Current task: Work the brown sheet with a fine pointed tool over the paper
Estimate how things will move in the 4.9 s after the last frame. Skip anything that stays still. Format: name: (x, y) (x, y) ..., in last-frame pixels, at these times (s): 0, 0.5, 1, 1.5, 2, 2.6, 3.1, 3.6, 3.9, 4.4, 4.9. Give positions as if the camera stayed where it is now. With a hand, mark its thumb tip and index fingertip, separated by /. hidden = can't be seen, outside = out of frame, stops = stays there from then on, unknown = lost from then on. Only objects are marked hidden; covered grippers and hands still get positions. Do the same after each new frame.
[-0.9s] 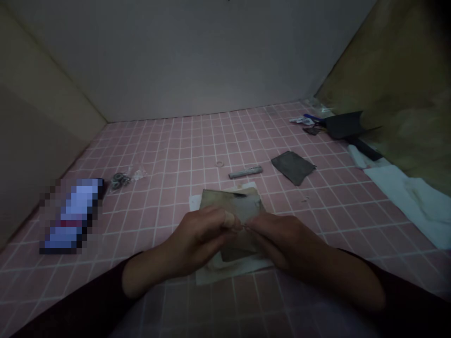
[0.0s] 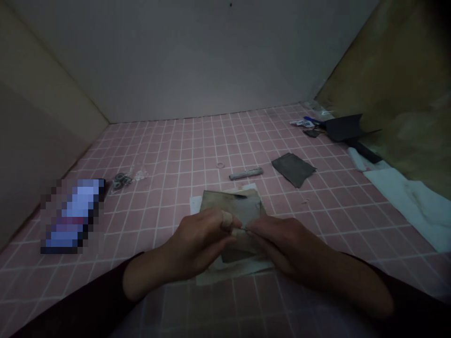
right hand: (257, 239)/(260, 251) (256, 237)/(258, 249) (256, 237)/(256, 249) (257, 238)/(259, 251) (259, 238)/(260, 252) (255, 240)/(261, 253) (253, 242)/(259, 256) (253, 239)/(257, 253) (250, 243)/(260, 262) (249, 240)/(260, 258) (261, 236)/(251, 241)

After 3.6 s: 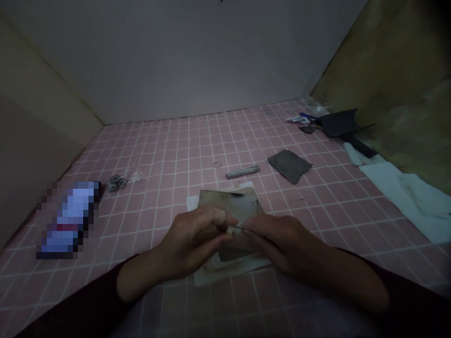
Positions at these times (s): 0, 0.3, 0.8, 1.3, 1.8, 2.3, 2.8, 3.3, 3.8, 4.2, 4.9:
small thin metal piece: (239, 227) (242, 236) (241, 234) (239, 222) (244, 242) (245, 242) (244, 240) (243, 238) (243, 239) (240, 230) (244, 245)
left hand: (228, 235)/(232, 230) (227, 238)/(236, 235) (228, 235)/(237, 233) (231, 234)/(236, 224) (231, 242)/(238, 241) (230, 242)/(240, 240) (227, 238)/(238, 235) (226, 236)/(235, 231) (227, 237)/(237, 235) (230, 236)/(235, 233) (230, 240)/(239, 243)
right hand: (250, 238)/(254, 251) (246, 241)/(257, 260) (246, 238)/(257, 256) (258, 234)/(248, 239) (248, 247)/(259, 264) (246, 247)/(259, 264) (246, 243)/(263, 261) (247, 242)/(260, 260) (247, 244)/(261, 262) (249, 239)/(256, 253) (244, 247)/(263, 267)

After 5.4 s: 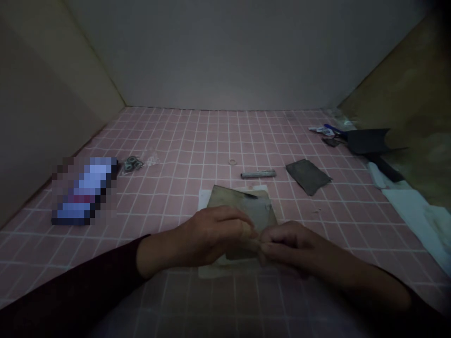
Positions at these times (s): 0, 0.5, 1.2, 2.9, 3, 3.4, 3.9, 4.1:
small thin metal piece: (257, 244) (257, 243) (255, 233) (252, 236) (259, 242) (254, 238) (253, 228) (253, 228)
left hand: (241, 234)/(254, 240) (244, 236)/(251, 241) (244, 239)/(253, 243) (248, 242)/(251, 236) (245, 240)/(253, 240) (244, 237)/(251, 237) (242, 232)/(249, 230) (239, 229)/(246, 228)
right hand: (258, 246)/(272, 269) (258, 247)/(273, 269) (261, 242)/(268, 262) (257, 249)/(265, 263) (258, 248)/(269, 270) (260, 244)/(272, 264) (265, 242)/(262, 252) (267, 241)/(259, 242)

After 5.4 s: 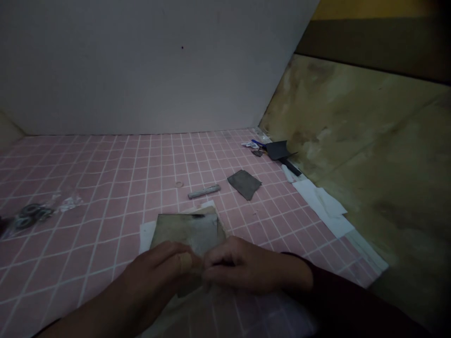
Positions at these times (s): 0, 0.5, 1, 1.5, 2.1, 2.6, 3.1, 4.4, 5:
right hand: (204, 282)/(218, 293) (205, 279)/(219, 292) (205, 281)/(218, 296) (205, 286)/(218, 300) (204, 270)/(215, 287) (204, 272)/(215, 287) (203, 271)/(213, 287) (204, 277)/(217, 294) (202, 273)/(213, 296)

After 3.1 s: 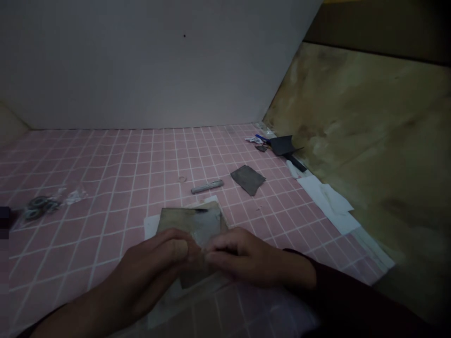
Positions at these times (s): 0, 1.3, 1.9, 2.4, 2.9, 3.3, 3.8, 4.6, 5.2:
small thin metal piece: (203, 254) (207, 263) (206, 262) (205, 262) (203, 260) (207, 263) (205, 262) (200, 251) (202, 257)
right hand: (207, 264)/(217, 279) (207, 270)/(221, 287) (205, 266)/(217, 288) (206, 265)/(217, 289) (206, 264)/(216, 283) (206, 270)/(217, 288) (207, 267)/(220, 286) (208, 260)/(218, 275) (207, 262)/(218, 278)

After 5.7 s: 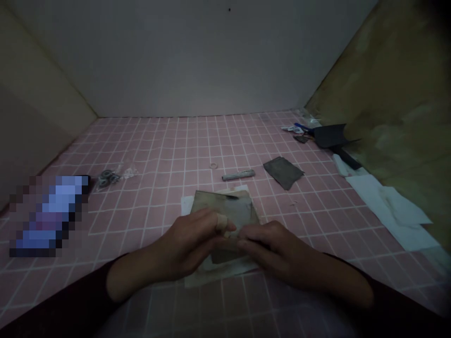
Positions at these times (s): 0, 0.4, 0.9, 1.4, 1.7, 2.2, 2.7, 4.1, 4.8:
small thin metal piece: (235, 238) (234, 231) (234, 232) (234, 231) (236, 239) (239, 242) (232, 227) (233, 236) (236, 237)
left hand: (222, 238)/(231, 237) (223, 237)/(230, 235) (222, 238)/(230, 238) (221, 236)/(230, 234) (221, 238)/(231, 237) (218, 237)/(232, 237) (225, 232)/(228, 226) (220, 233)/(224, 229) (223, 238)/(231, 236)
right hand: (240, 245)/(249, 261) (241, 241)/(250, 256) (241, 242)/(249, 259) (243, 242)/(251, 255) (241, 245)/(250, 264) (241, 245)/(247, 267) (249, 238)/(238, 240) (241, 241)/(250, 258) (242, 243)/(248, 260)

